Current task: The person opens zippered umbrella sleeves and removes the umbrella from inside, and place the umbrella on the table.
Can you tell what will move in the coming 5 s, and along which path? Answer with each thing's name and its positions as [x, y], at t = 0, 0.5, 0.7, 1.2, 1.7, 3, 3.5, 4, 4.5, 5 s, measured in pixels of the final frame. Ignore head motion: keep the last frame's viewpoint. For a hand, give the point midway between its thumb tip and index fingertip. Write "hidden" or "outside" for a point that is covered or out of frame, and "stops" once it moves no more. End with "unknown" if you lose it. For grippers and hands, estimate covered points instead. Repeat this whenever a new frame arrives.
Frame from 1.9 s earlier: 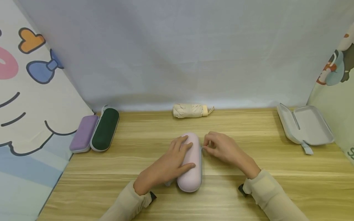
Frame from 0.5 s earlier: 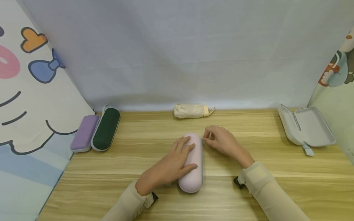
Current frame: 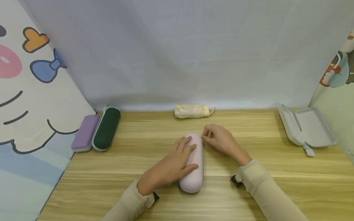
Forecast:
pale pink zippered umbrella case: [191, 163] [191, 163] [192, 162] [189, 158] [188, 156] [192, 162] stops
left hand: [194, 151] [196, 156] [197, 159] [193, 158] [186, 152] [185, 159] stops
right hand: [199, 137] [200, 136] [203, 138] [210, 141] [212, 146] [217, 168] [218, 166] [219, 160] [218, 154] [216, 153]

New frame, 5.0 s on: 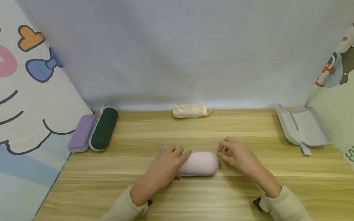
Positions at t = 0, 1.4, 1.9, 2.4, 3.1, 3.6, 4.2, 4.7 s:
left hand: [184, 161] [184, 163] [183, 162] [184, 165] [185, 168] stops
right hand: [214, 152] [210, 150] [208, 150] [207, 149] [192, 152] [187, 152] [182, 151] [185, 149]

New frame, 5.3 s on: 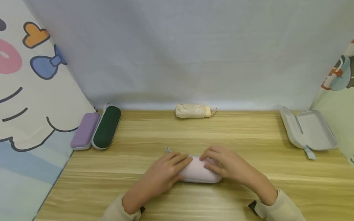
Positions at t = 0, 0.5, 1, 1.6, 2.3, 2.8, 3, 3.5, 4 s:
pale pink zippered umbrella case: [193, 169] [196, 167] [200, 167] [204, 166] [205, 161] stops
left hand: [185, 165] [185, 162] [183, 161] [187, 160] [185, 145] [182, 142] stops
right hand: [199, 160] [201, 165] [210, 164] [214, 161] [217, 141] [218, 138] [218, 138] [197, 159] [191, 164]

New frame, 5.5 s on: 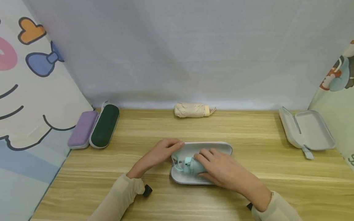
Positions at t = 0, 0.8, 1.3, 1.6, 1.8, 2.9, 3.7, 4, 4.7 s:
pale pink zippered umbrella case: [202, 163] [201, 162] [203, 168] [204, 172] [204, 173] [204, 173] [205, 172] [204, 171] [187, 155]
mint blue folded umbrella: [207, 166] [214, 153] [223, 133] [220, 127] [215, 122] [197, 126] stops
left hand: [182, 144] [182, 145] [184, 150] [185, 153] [185, 158] [184, 161] [184, 154] [184, 152] [164, 137]
right hand: [193, 164] [200, 151] [212, 131] [208, 125] [202, 121] [185, 120] [198, 123] [202, 127] [212, 129]

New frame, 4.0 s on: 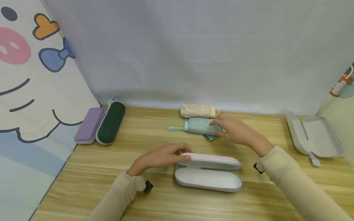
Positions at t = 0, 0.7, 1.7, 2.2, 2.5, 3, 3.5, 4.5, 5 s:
pale pink zippered umbrella case: [209, 172] [193, 155] [156, 118] stops
left hand: [189, 153] [170, 137] [137, 120] [137, 120] [138, 121] [133, 124] [117, 124] [112, 122] [109, 127]
right hand: [208, 128] [217, 131] [206, 142] [189, 144] [180, 144] [164, 145] [151, 145] [140, 144] [133, 139]

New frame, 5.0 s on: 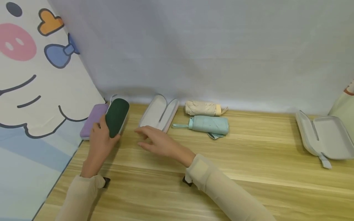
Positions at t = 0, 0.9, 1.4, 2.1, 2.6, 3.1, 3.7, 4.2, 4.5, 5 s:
dark green zippered umbrella case: [116, 119] [123, 127] [134, 129] [163, 141] [188, 151] [205, 166] [206, 169] [208, 169] stops
left hand: [113, 124] [119, 132] [129, 133] [155, 143] [175, 150] [193, 162] [194, 165] stops
right hand: [137, 136] [135, 129] [142, 128] [165, 138] [187, 148] [204, 163] [205, 164] [220, 161] [217, 157] [221, 151]

